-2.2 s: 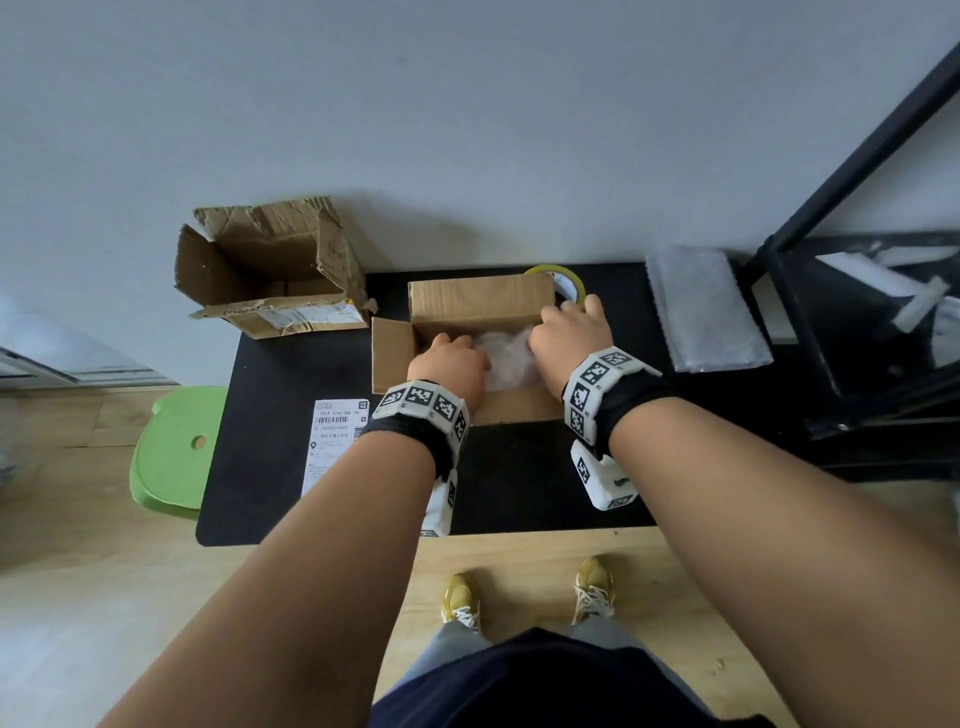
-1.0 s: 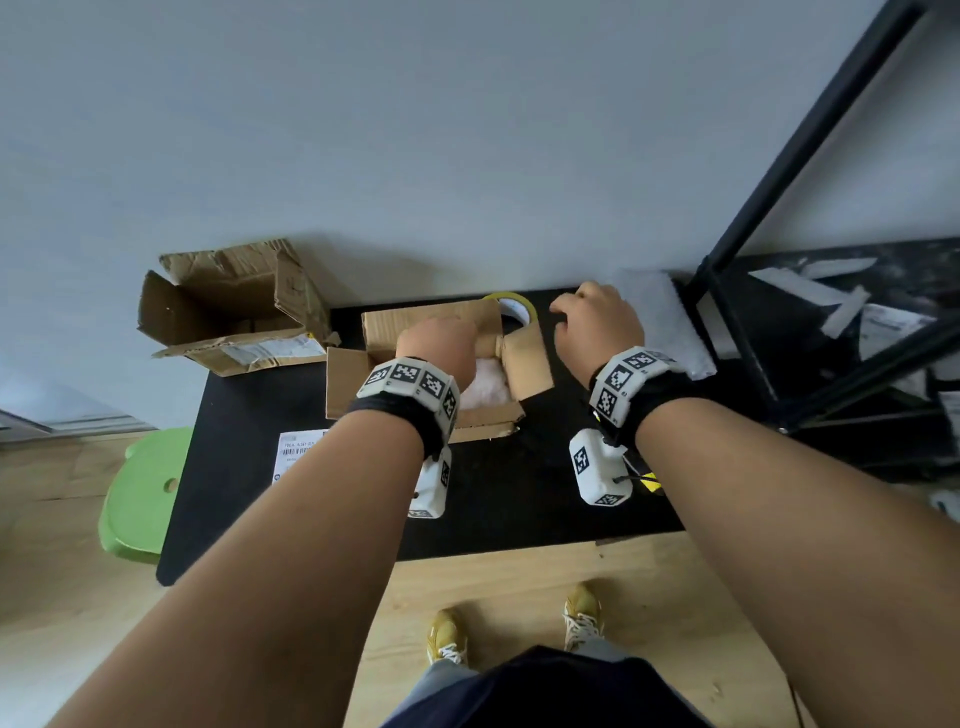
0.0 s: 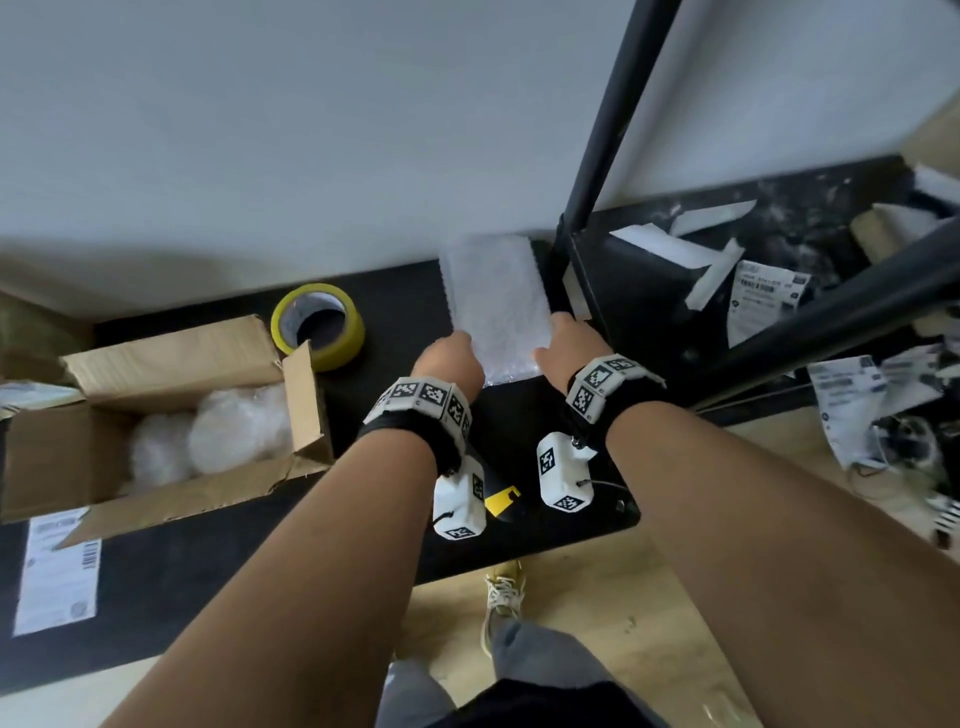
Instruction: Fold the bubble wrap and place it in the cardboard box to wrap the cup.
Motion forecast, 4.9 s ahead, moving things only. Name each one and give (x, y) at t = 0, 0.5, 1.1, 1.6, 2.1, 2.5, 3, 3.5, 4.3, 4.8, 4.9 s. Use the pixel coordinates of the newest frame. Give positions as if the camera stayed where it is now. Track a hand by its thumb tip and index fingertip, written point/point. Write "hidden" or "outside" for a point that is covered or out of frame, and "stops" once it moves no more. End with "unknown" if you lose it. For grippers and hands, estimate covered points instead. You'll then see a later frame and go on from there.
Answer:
bubble wrap sheet: (497, 306) (492, 294) (330, 207) (167, 283) (99, 369) (100, 343) (59, 354) (50, 411) (123, 445) stops
left hand: (457, 358)/(461, 344) (463, 338)/(453, 324) (297, 253)/(296, 233) (126, 302)/(118, 300) outside (35, 360)/(58, 332) (16, 379)/(51, 362) outside (62, 476)/(74, 460) (81, 491)/(82, 454) (87, 498)/(83, 460)
right hand: (541, 348)/(553, 330) (554, 312)/(547, 307) (384, 230)/(395, 235) (237, 281)/(197, 242) (140, 316)/(52, 280) (7, 280)/(124, 227) (101, 363)/(51, 322) (88, 379)/(15, 401) (137, 434)/(156, 389) (112, 450)/(126, 416) (123, 442)/(129, 419)

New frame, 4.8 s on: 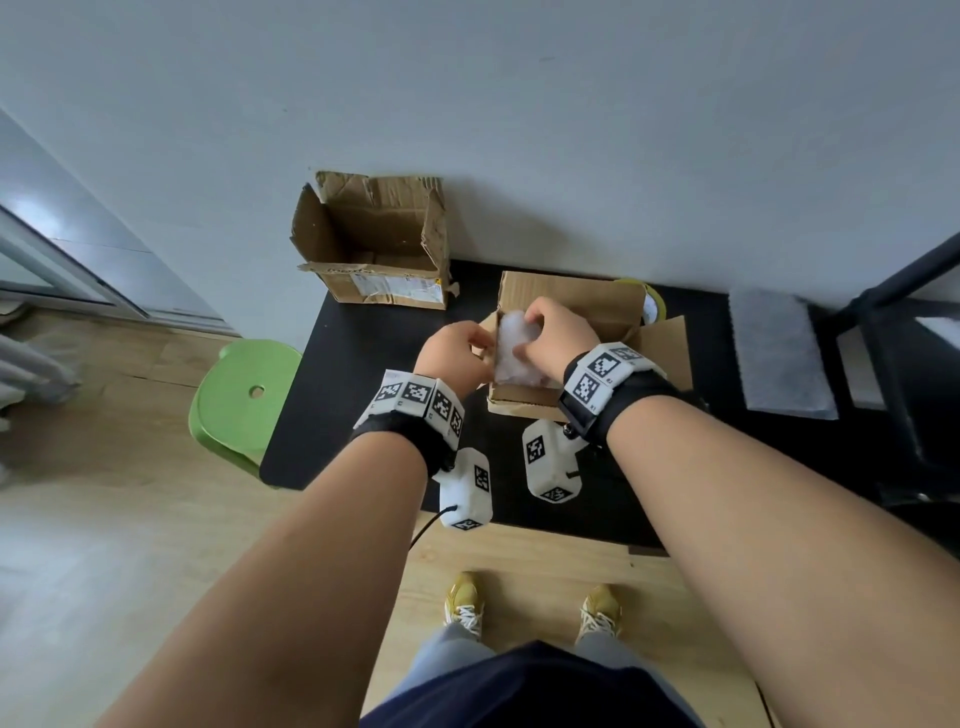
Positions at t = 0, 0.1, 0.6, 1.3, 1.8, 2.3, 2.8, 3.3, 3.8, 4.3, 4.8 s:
bubble wrap sheet: (516, 348) (513, 349) (508, 357) (512, 358) (546, 361) hidden hidden hidden (533, 357) stops
bubble wrap sheet: (782, 353) (782, 353) (782, 353) (782, 353) (782, 353) (782, 353) (782, 353) (782, 353) (782, 353) (785, 354) (786, 322)
left hand: (491, 366)/(494, 341) (494, 372)/(496, 346) (492, 375)/(495, 345) (493, 369)/(496, 345) (516, 347)/(539, 328) (534, 357)/(537, 347) (538, 359)/(541, 346) (662, 283)/(662, 271) (744, 378)/(747, 355) (744, 415)/(749, 397) (755, 326)/(756, 301)
right hand: (518, 346)/(526, 326) (522, 343)/(525, 329) (512, 344)/(516, 353) (520, 357)/(522, 351) (619, 349)/(609, 341) (616, 363)/(621, 374) (609, 369)/(613, 372) (798, 337)/(779, 335) (853, 391)/(848, 384) (807, 397)/(817, 402) (876, 326)/(860, 313)

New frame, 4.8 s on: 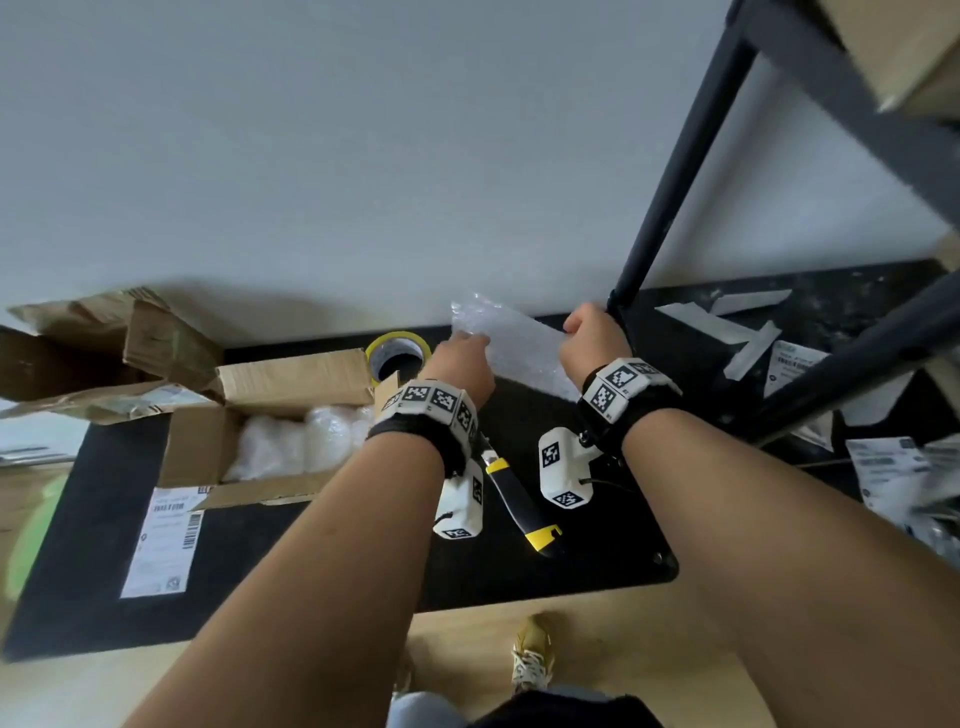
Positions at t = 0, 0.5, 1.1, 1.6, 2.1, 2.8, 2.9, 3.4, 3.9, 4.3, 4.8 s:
bubble wrap sheet: (521, 347) (399, 289) (270, 386) (294, 422) (303, 426) (317, 436) (318, 436) (317, 437) (304, 443) stops
left hand: (477, 362)/(485, 334) (311, 269)/(320, 276) (171, 402)/(177, 396) (193, 424)/(195, 387) (230, 459)/(257, 412) (261, 447)/(274, 423) (264, 444)/(276, 423) (268, 450)/(279, 422) (245, 464)/(261, 431) (262, 456)/(275, 423) (258, 448)/(272, 423)
right hand: (580, 337)/(571, 326) (446, 258)/(444, 268) (345, 371)/(336, 367) (352, 393)/(350, 355) (356, 433)/(336, 400) (349, 434)/(346, 425) (349, 432)/(346, 419) (351, 435)/(346, 413) (345, 445)/(336, 424) stops

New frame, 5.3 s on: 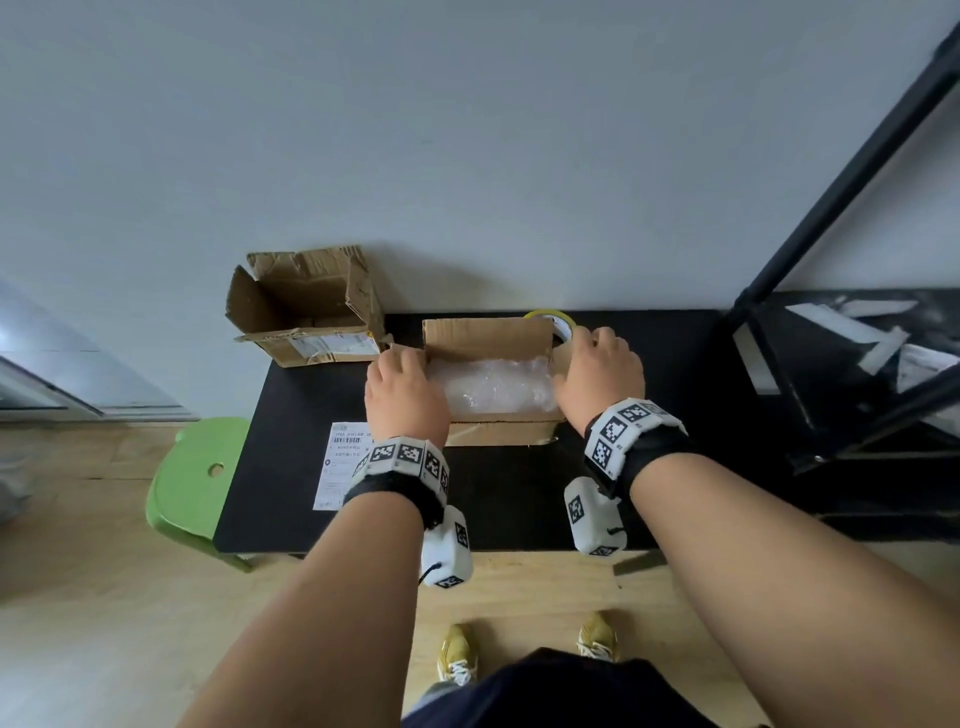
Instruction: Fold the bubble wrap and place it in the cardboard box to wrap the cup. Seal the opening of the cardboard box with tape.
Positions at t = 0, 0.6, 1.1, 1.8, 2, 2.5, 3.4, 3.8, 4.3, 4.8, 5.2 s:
small brown cardboard box: (489, 381) (486, 384) (486, 383) (495, 379) (496, 388) (487, 391) (473, 372) (478, 363) (481, 360) (488, 366) (486, 348)
yellow tape roll: (552, 327) (552, 327) (552, 327) (552, 327) (552, 327) (552, 327) (552, 327) (549, 335) (555, 347) (581, 340) (585, 335)
left hand: (424, 386)/(412, 354) (438, 382)/(428, 348) (438, 405)/(446, 372) (443, 375)/(455, 303) (448, 378)/(461, 327) (481, 394)/(461, 360) (451, 357)/(456, 318) (492, 354)/(467, 324) (495, 353)/(468, 324) (498, 335)/(499, 327) (575, 313)/(570, 341)
right hand: (564, 370)/(578, 337) (518, 385)/(541, 378) (520, 399)/(537, 399) (543, 378)/(533, 307) (547, 383)/(530, 334) (546, 394)/(526, 368) (539, 372)/(511, 365) (563, 360)/(554, 347) (561, 357)/(558, 355) (583, 315)/(595, 340) (597, 310)/(592, 324)

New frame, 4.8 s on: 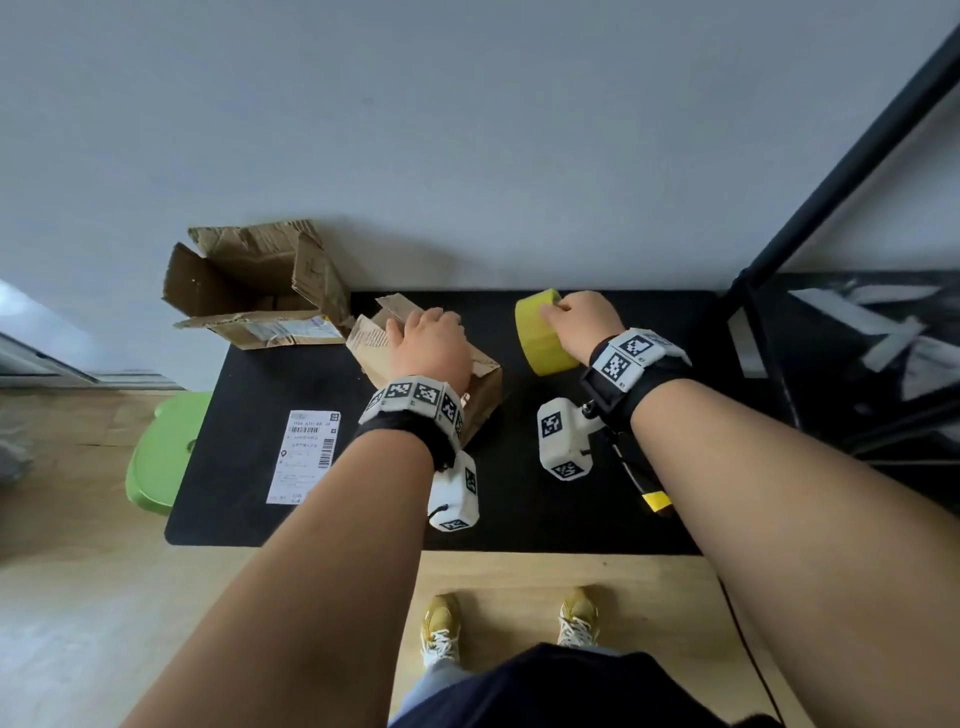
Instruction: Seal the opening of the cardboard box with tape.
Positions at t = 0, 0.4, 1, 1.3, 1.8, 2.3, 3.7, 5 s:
small brown cardboard box: (427, 368) (390, 357) stops
yellow tape roll: (546, 332) (548, 330) (545, 324) (552, 320) (559, 311) (561, 306) (552, 317) (569, 300)
left hand: (454, 326)/(460, 315) (533, 306)/(528, 337) (527, 286)/(530, 322) (538, 283)/(537, 312) (542, 273)/(541, 300) (553, 300)/(553, 283) (539, 294)/(528, 274) (563, 298)/(546, 247)
right hand: (550, 304)/(560, 334) (560, 302)/(558, 315) (561, 315)/(561, 325) (563, 303)/(564, 313) (575, 297)/(571, 302) (577, 283)/(569, 287) (567, 315)/(559, 314) (586, 280)/(576, 285)

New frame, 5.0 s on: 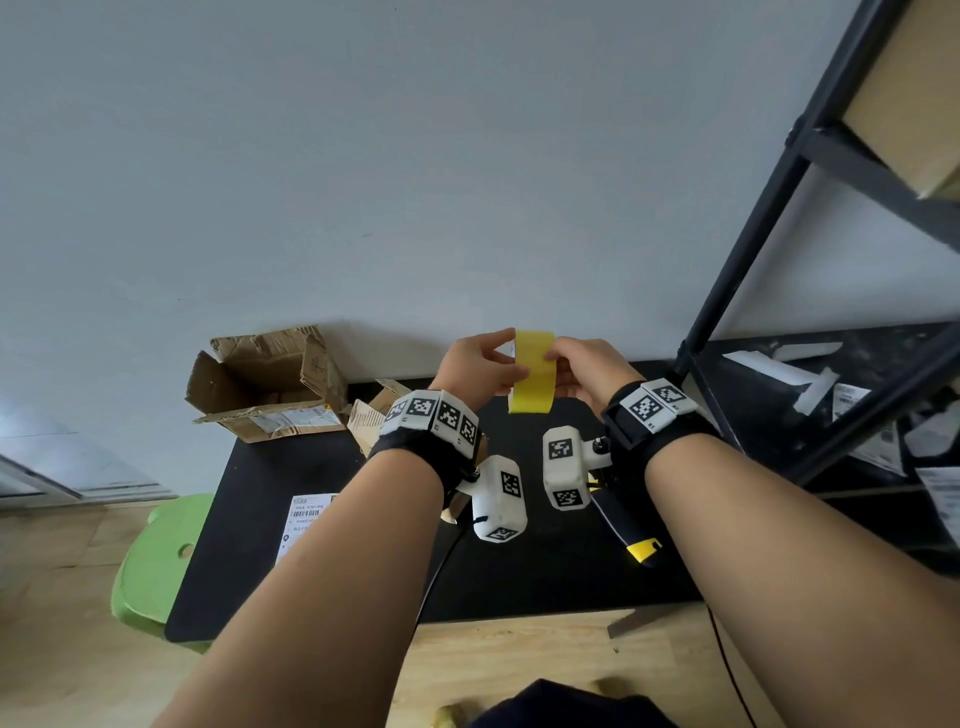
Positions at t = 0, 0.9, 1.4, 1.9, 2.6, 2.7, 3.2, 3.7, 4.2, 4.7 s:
left hand: (528, 370)/(511, 332) (530, 364)/(513, 339) (532, 362)/(511, 337) (535, 360)/(516, 341) (530, 354)/(508, 329) (530, 362)/(505, 333) (518, 360)/(496, 342) (519, 363)/(503, 331) (502, 351)/(484, 331) (504, 344)/(509, 337)
right hand: (545, 355)/(539, 360) (548, 348)/(539, 355) (553, 359)/(540, 360) (545, 352)/(540, 356) (545, 361)/(538, 361) (542, 354)/(538, 358) (539, 384)/(524, 376) (539, 368)/(530, 366) (540, 381)/(523, 356) (529, 368)/(530, 340)

